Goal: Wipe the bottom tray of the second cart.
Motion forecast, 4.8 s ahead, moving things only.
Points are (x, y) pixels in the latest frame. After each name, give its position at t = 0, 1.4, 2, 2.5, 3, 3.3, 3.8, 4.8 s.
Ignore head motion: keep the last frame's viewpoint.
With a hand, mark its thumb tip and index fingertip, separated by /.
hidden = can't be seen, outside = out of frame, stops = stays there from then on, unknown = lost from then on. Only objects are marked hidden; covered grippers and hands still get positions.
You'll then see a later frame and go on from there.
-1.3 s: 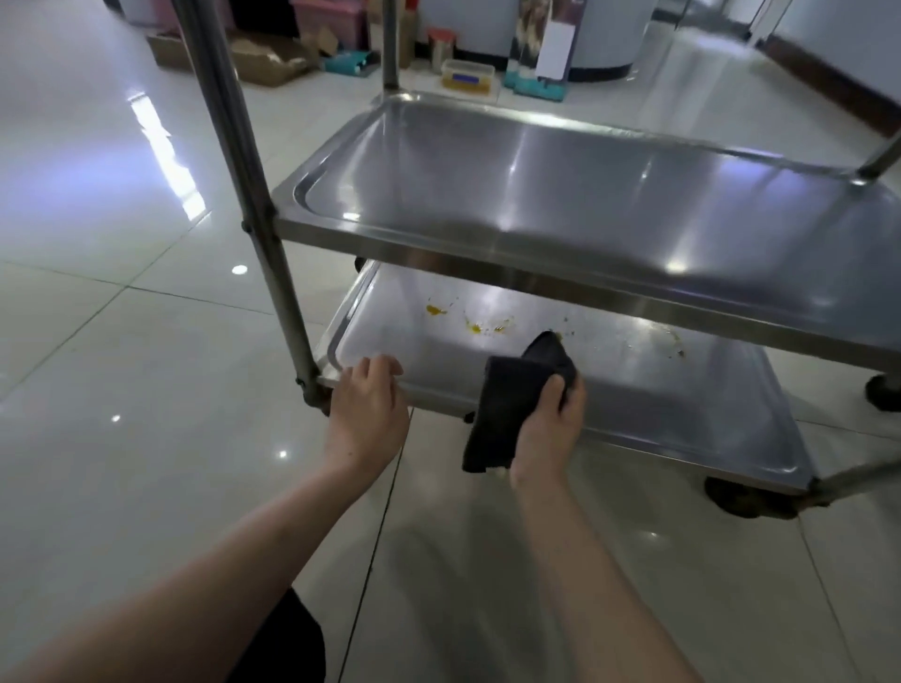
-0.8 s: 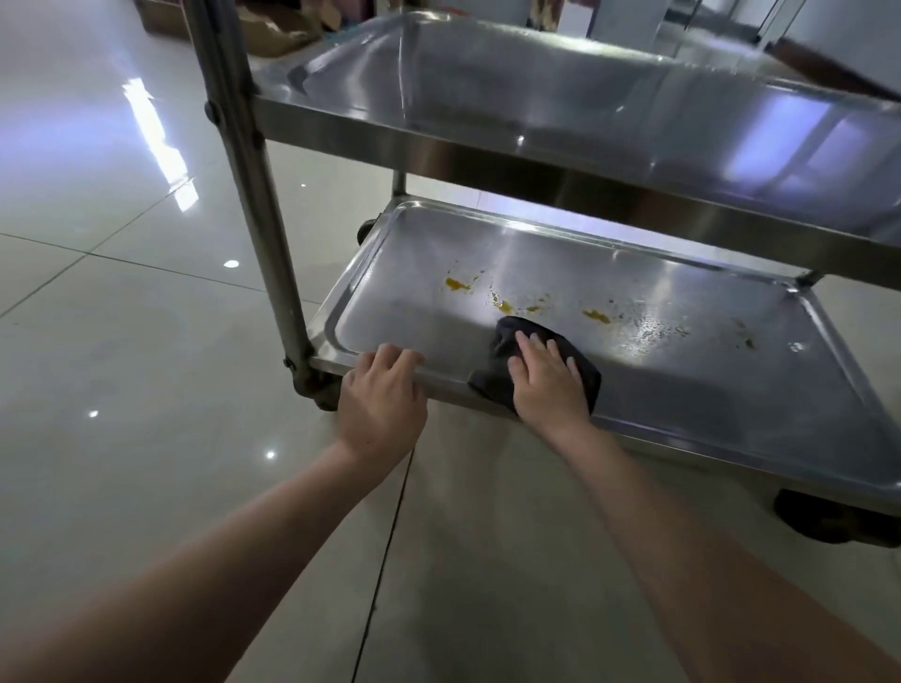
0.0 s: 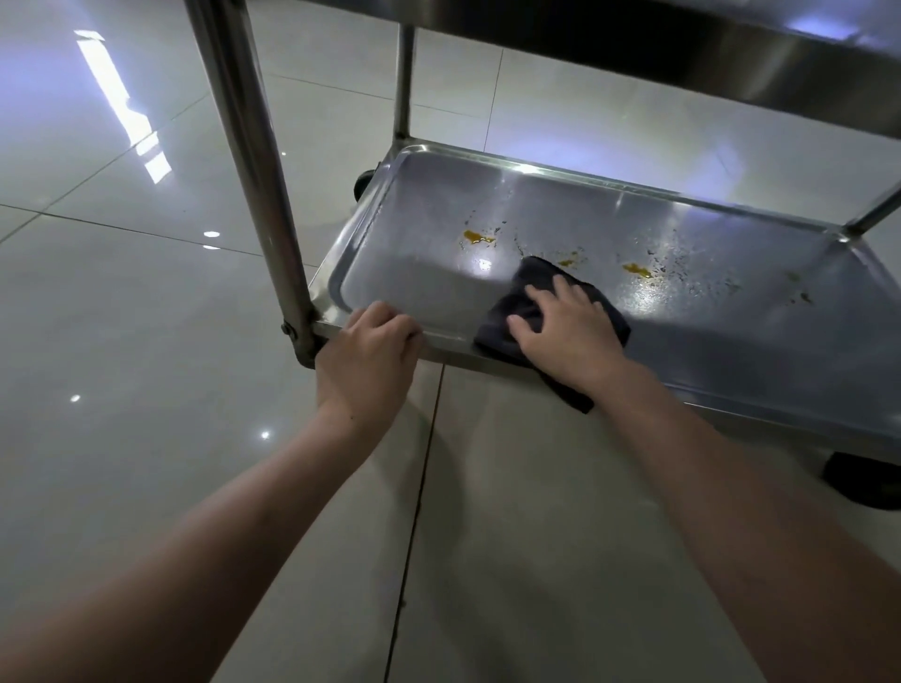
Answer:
dark grey cleaning cloth: (549, 327) (510, 248) (459, 259) (403, 278) (405, 247) (398, 285) (470, 317) (620, 386)
left hand: (416, 331)/(411, 340) (387, 337)/(389, 331) (388, 345)/(389, 336) (376, 359)/(385, 335) (362, 385)/(385, 337) (366, 382)/(381, 338) (347, 381)/(368, 366) (503, 355)/(508, 329)
right hand: (511, 315)/(528, 287) (485, 229)/(492, 211) (428, 242)/(423, 222) (373, 266)/(360, 247) (372, 235)/(370, 221) (347, 286)/(356, 256) (426, 310)/(417, 297) (584, 368)/(570, 350)

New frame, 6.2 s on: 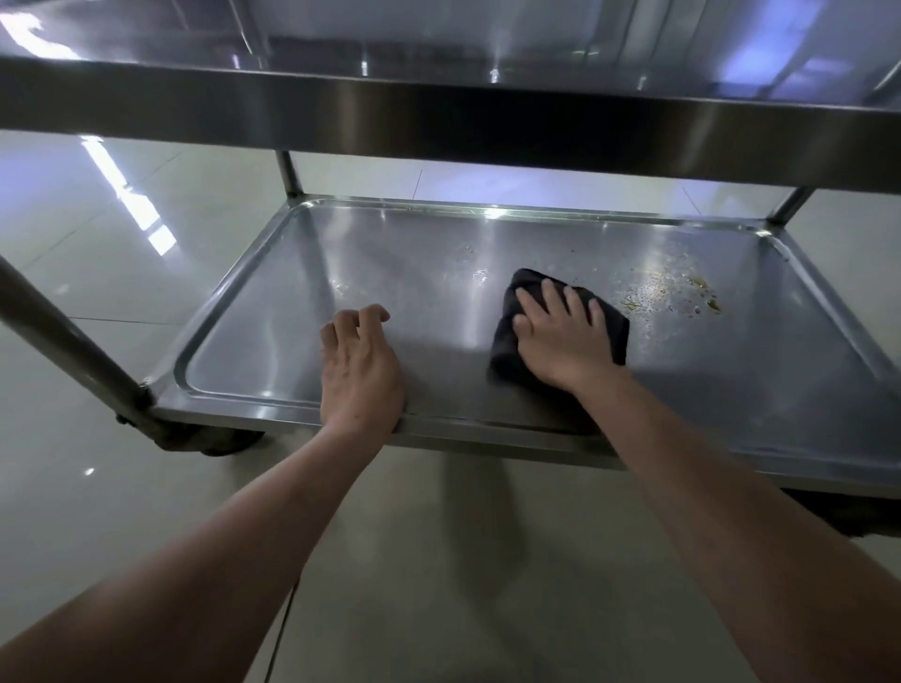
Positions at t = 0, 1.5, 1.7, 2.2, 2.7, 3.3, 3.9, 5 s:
dark grey cleaning cloth: (558, 332) (544, 375) (573, 386) (707, 411) (633, 387) (748, 399) (691, 391) (812, 361)
left hand: (364, 362)/(382, 314) (423, 366)/(436, 336) (498, 367)/(504, 344) (501, 374)/(513, 349) (482, 367)/(494, 345) (505, 368)/(514, 356) (588, 379)/(599, 357) (600, 377)/(606, 365)
right hand: (521, 315)/(522, 291) (496, 362)/(496, 327) (525, 371)/(524, 335) (654, 392)/(646, 352) (590, 371)/(586, 335) (703, 384)/(695, 353) (648, 382)/(630, 344) (767, 342)/(760, 316)

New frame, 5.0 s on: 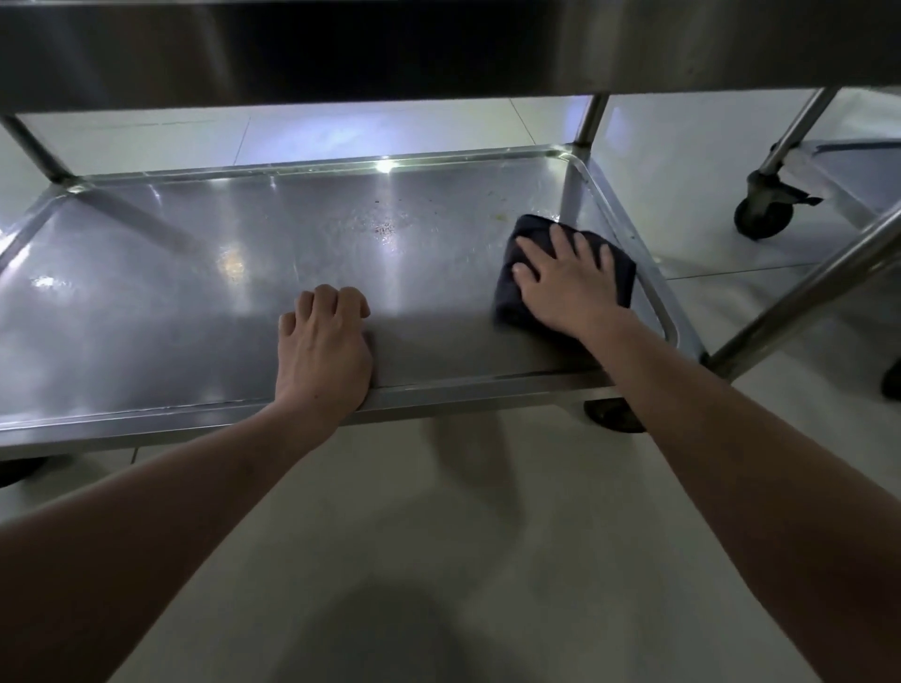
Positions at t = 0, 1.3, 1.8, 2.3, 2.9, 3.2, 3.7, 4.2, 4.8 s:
dark grey cleaning cloth: (565, 275) (586, 276) (607, 304) (587, 254) (566, 377) (573, 385) (495, 402) (221, 424) outside
left hand: (348, 329)/(356, 316) (346, 338)/(366, 317) (344, 336)/(364, 314) (349, 334)/(359, 312) (345, 330)/(347, 306) (342, 331)/(345, 308) (293, 348)/(298, 334) outside outside
right hand: (520, 264)/(524, 239) (540, 260)/(548, 233) (560, 290)/(572, 258) (549, 242)/(560, 216) (537, 367)/(531, 361) (547, 370)/(540, 354) (459, 395)/(455, 370) (157, 427)/(163, 400) outside

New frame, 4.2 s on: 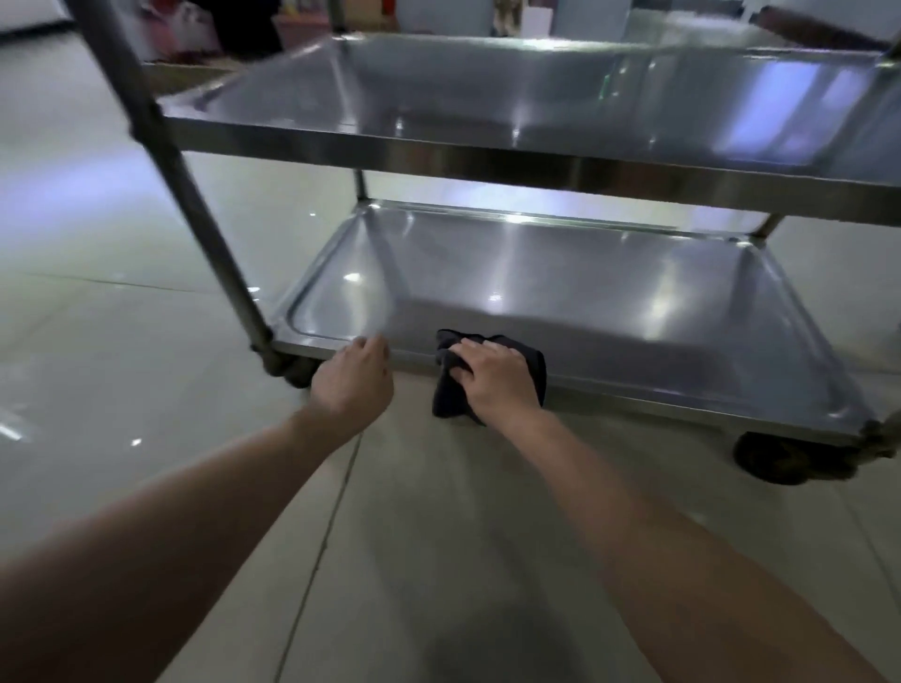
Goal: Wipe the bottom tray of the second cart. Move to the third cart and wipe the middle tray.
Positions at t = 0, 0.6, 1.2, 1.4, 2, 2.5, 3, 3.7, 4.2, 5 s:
dark grey cleaning cloth: (486, 375) (329, 352) (125, 407) outside hidden hidden outside outside outside outside
left hand: (380, 362)/(384, 355) (234, 396)/(247, 383) outside outside unknown
right hand: (453, 365)/(452, 350) (300, 370)/(292, 345) (140, 373)/(110, 339) outside unknown

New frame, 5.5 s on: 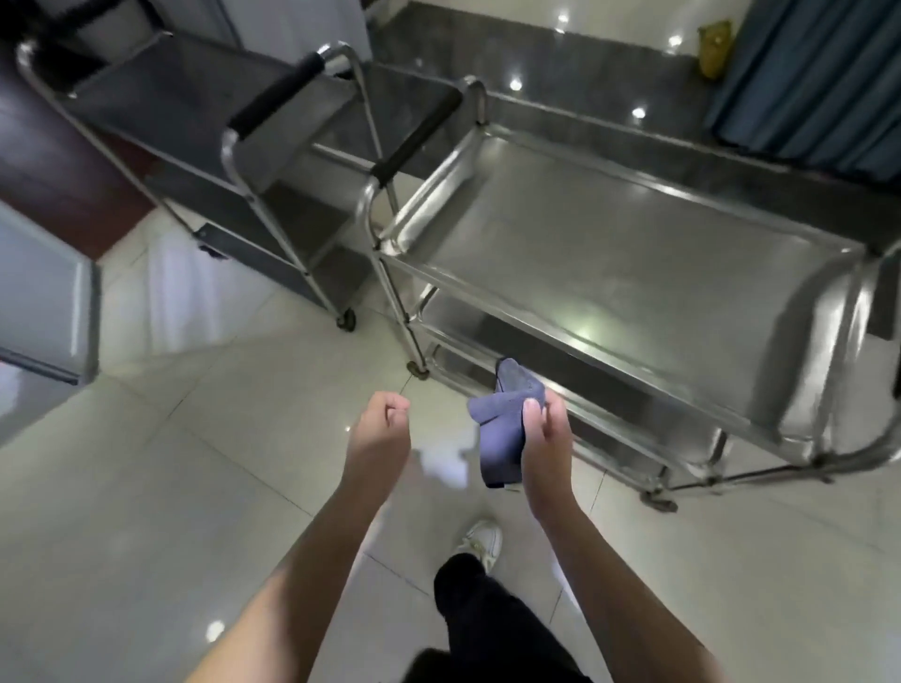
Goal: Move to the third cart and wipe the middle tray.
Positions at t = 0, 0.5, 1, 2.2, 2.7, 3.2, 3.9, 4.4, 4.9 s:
dark grey cleaning cloth: (504, 423) (468, 392) (477, 423) (506, 391) (522, 386) (509, 382) (494, 378) (474, 355) (469, 337)
left hand: (399, 414)/(410, 415) (415, 389)/(426, 388) (423, 397)/(431, 398) (444, 387)/(452, 378) (437, 390)/(448, 377) stops
right hand: (529, 403)/(522, 395) (487, 388)/(487, 375) (492, 420)/(493, 413) (496, 390)/(507, 381) (512, 381)/(524, 369) (498, 380)/(505, 368) (483, 379)/(487, 366) (463, 352)/(465, 340) (456, 336)/(455, 327)

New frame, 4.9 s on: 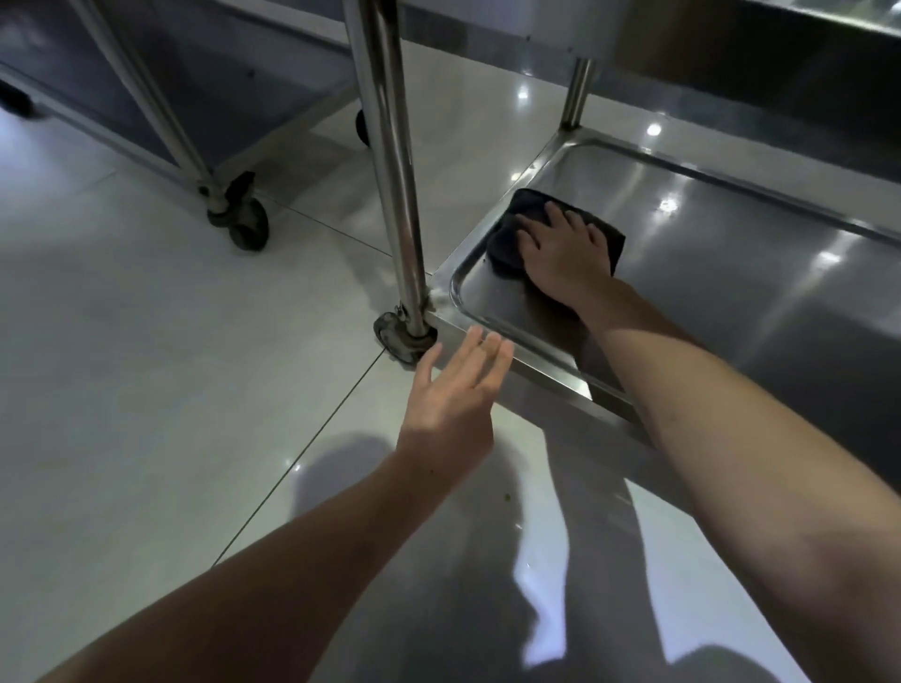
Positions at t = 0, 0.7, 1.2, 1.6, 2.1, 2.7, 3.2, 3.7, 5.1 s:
dark grey cleaning cloth: (552, 242) (565, 254) (609, 333) (512, 288) (640, 358) (595, 337) (748, 412) (790, 446) (885, 460)
left hand: (470, 397)/(500, 341) (471, 404)/(502, 333) (459, 407)/(494, 346) (465, 404)/(491, 350) (455, 404)/(487, 345) (477, 409)/(497, 346) (572, 413)/(588, 370) (677, 409)/(673, 393) (679, 428)/(672, 440)
right hand: (519, 234)/(513, 218) (530, 241)/(525, 232) (562, 325)/(567, 305) (462, 279)/(482, 269) (598, 348)/(609, 328) (548, 323)/(555, 302) (705, 401)/(697, 372) (762, 444)/(738, 397) (849, 441)/(852, 399)

